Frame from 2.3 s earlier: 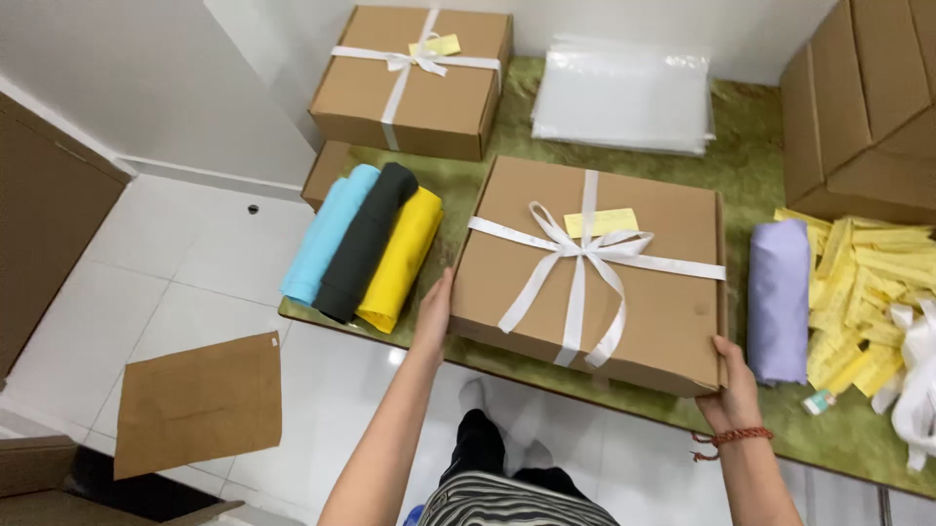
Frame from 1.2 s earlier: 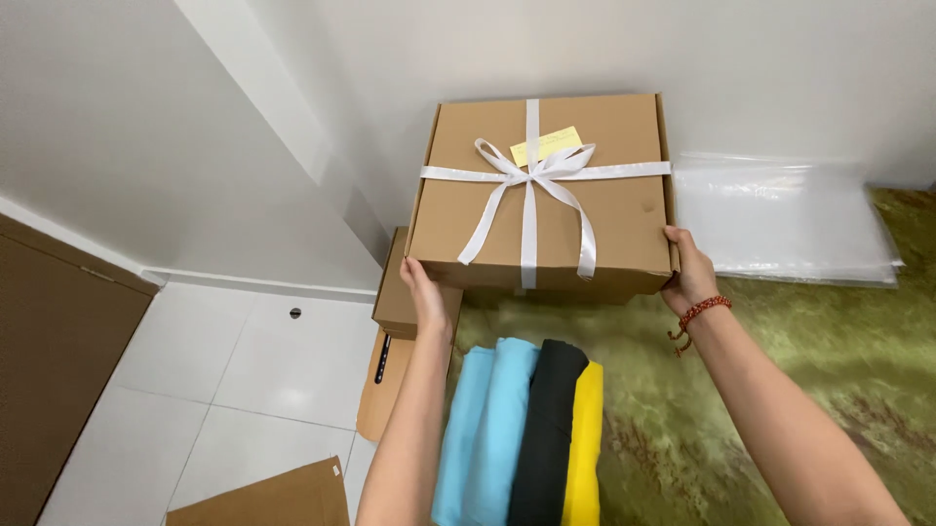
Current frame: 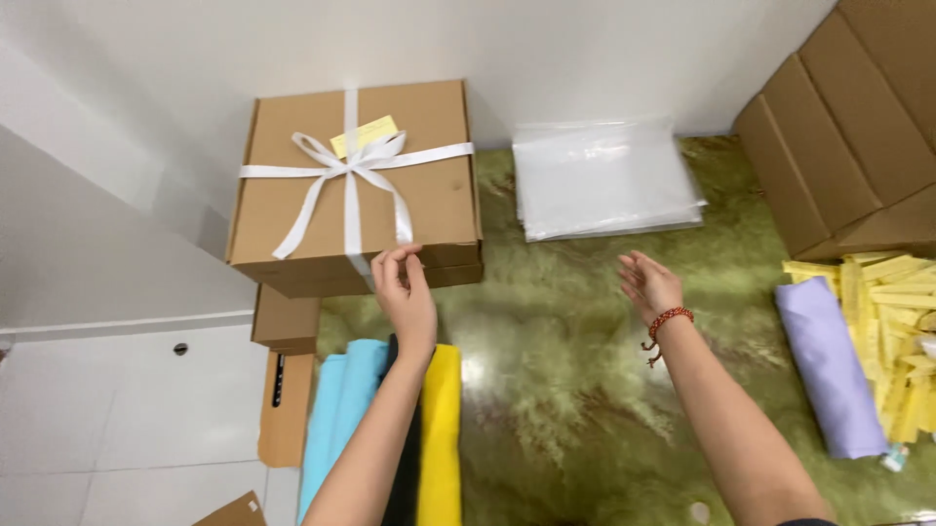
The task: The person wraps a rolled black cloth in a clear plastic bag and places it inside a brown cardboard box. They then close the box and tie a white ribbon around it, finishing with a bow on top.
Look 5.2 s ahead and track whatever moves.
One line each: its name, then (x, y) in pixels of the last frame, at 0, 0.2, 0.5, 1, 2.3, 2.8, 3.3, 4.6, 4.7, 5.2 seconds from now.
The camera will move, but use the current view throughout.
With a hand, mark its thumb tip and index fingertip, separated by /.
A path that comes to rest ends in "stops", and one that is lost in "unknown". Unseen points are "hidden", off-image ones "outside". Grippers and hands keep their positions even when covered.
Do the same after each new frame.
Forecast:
clear plastic bag: hidden hidden hidden (599, 183) (631, 223) (577, 214) (545, 248) (667, 336) (672, 346) (659, 359)
left hand: (407, 258)/(418, 252) (499, 264)/(507, 258) (556, 283)/(560, 276) (571, 249)/(559, 235) (645, 280)/(649, 258) (595, 268)/(560, 249) (561, 297)/(535, 297) (610, 434)/(608, 429) (620, 452)/(616, 452) (611, 483)/(610, 491)
right hand: (637, 261)/(634, 254) (692, 254)/(692, 247) (715, 227)/(711, 219) (689, 205)/(696, 201) (705, 271)/(703, 243) (740, 164)/(776, 112) (627, 296)/(627, 284) (676, 501)/(660, 503) (663, 487)/(643, 500) (605, 465)/(600, 491)

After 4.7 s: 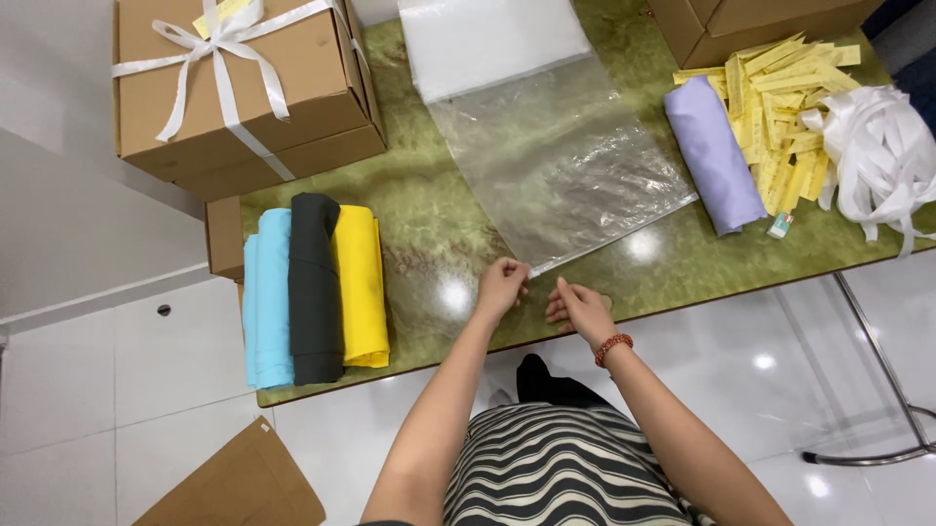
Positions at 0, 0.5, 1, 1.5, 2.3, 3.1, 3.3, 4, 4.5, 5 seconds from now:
clear plastic bag: (559, 161) (544, 170) (498, 178) (509, 187) (519, 179) (526, 138) (529, 161) (533, 152) (524, 156) (524, 156)
rolled charcoal-black cloth: (316, 289) (316, 289) (316, 289) (316, 289) (316, 289) (316, 289) (316, 289) (316, 289) (319, 271) (328, 263)
left hand: (527, 267)/(527, 270) (513, 286)/(518, 297) (416, 288)/(420, 298) (498, 290)/(478, 279) (506, 275)/(512, 259) (489, 223)/(491, 194) (499, 238)/(502, 210) (498, 264)/(490, 217) (335, 282)/(289, 263) (339, 276)/(294, 251)
right hand: (556, 277)/(547, 298) (516, 281)/(513, 303) (611, 252)/(604, 271) (641, 234)/(636, 259) (553, 273)/(544, 274) (479, 136)/(483, 79) (495, 194)/(501, 159) (504, 225)/(509, 165) (536, 290)/(538, 267) (479, 294)/(472, 281)

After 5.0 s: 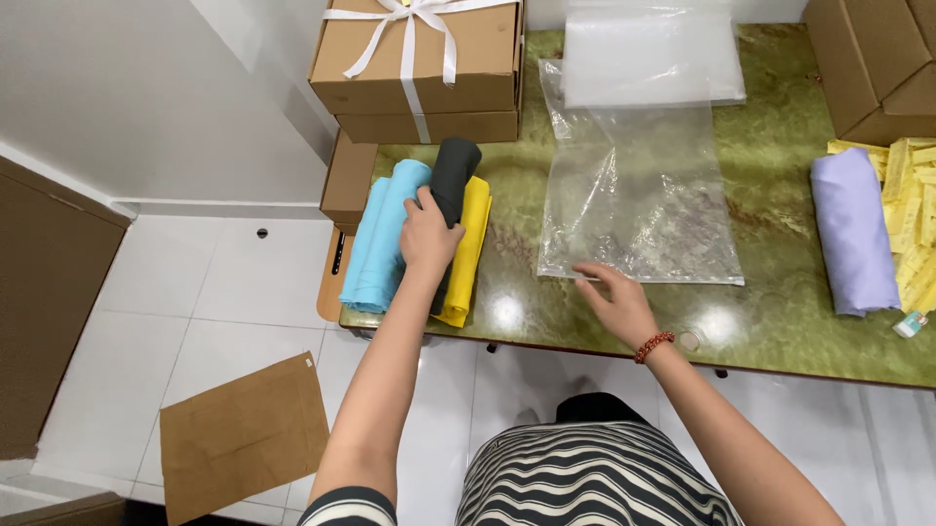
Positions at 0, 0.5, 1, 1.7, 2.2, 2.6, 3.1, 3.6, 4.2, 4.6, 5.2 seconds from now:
clear plastic bag: (639, 183) (639, 183) (617, 181) (616, 181) (620, 173) (636, 171) (661, 178) (665, 208) (659, 219) (647, 215) (636, 225)
rolled charcoal-black cloth: (442, 216) (612, 231) (707, 253) (723, 267) (684, 294) (682, 277) (689, 216) (670, 201) (674, 199) (641, 158) (620, 124)
left hand: (452, 227)/(425, 192) (628, 233)/(600, 194) (653, 266)/(644, 230) (584, 277)/(585, 274) (583, 246)/(597, 242) (597, 250)/(626, 224) (639, 248)/(673, 228) (625, 282)/(617, 239) (606, 261)/(585, 254) (590, 259)/(579, 255) (581, 266)/(562, 246)
right hand: (574, 283)/(570, 270) (660, 203)/(596, 208) (700, 231)/(704, 227) (709, 277)/(711, 231) (664, 305)/(648, 262) (661, 253)/(668, 248) (678, 180)/(686, 206) (672, 195)/(688, 223) (640, 248)/(640, 232) (615, 202)/(626, 185) (594, 176)/(592, 154)

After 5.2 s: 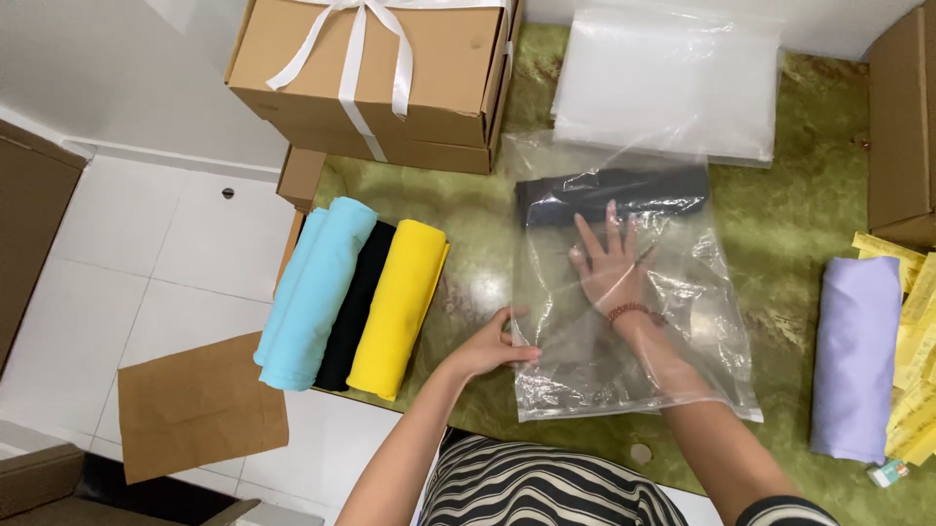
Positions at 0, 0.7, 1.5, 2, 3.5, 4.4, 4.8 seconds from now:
clear plastic bag: (622, 278) (623, 275) (619, 283) (602, 302) (591, 298) (598, 308) (588, 307)
rolled charcoal-black cloth: (611, 196) (599, 179) stops
left hand: (538, 357)/(526, 315) (535, 353)/(530, 320) (522, 321)/(525, 322) (486, 345)/(478, 347) (537, 264)/(506, 229) (536, 351)/(537, 319) (685, 455)/(698, 417)
right hand: (572, 247)/(575, 215) (633, 260)/(678, 228) (675, 411)/(695, 381) (717, 322)/(716, 317) (648, 263)/(669, 239) (746, 392)/(729, 380) (731, 428)/(715, 411)

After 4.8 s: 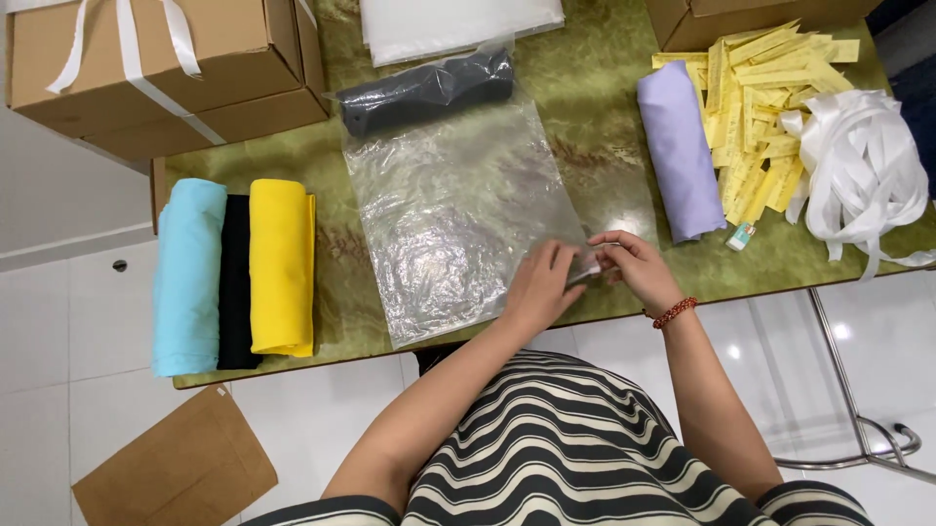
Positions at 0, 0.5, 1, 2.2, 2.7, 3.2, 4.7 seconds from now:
clear plastic bag: (456, 197) (448, 191) (446, 188) (443, 189) (455, 174) (446, 159) (411, 23)
rolled charcoal-black cloth: (426, 94) (426, 94) (426, 94) (426, 94) (426, 94) (426, 94) (417, 61)
left hand: (582, 289)/(578, 251) (540, 215)/(539, 210) (539, 211)/(535, 215) (522, 204)/(520, 221) (478, 255)/(471, 267) (365, 256)/(371, 257) (273, 26)/(287, 41)
right hand: (607, 249)/(592, 242) (552, 217)/(550, 215) (546, 208)/(543, 213) (535, 190)/(529, 205) (595, 161)/(589, 176) (591, 148)/(586, 186) outside

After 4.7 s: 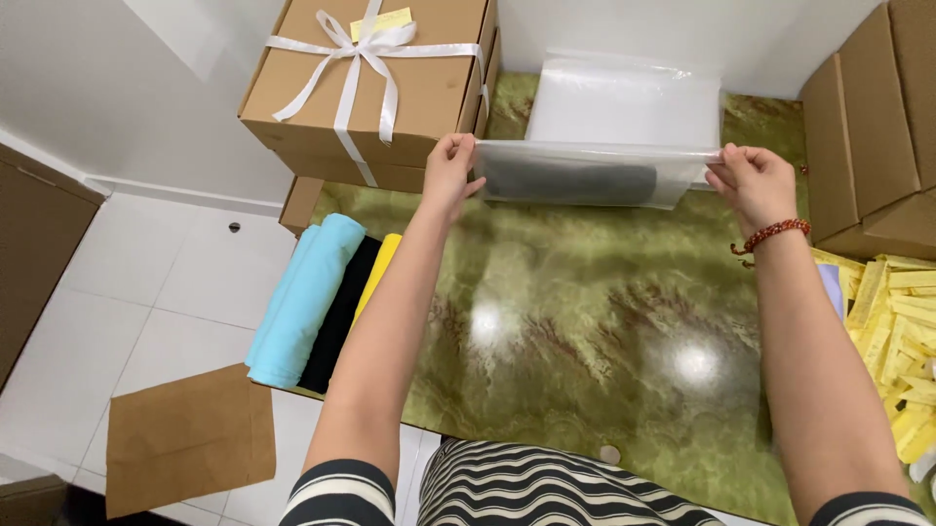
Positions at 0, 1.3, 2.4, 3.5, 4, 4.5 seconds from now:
clear plastic bag: (588, 169) (599, 335) (599, 350) stops
rolled charcoal-black cloth: (567, 180) (600, 299) stops
plain brown cardboard box: hidden hidden outside outside outside (732, 82)
left hand: (469, 134)/(474, 148) (486, 374)/(474, 370) outside outside outside (512, 189)/(526, 111)
right hand: (726, 145)/(722, 158) (692, 406)/(700, 408) outside outside outside (853, 214)/(821, 222)

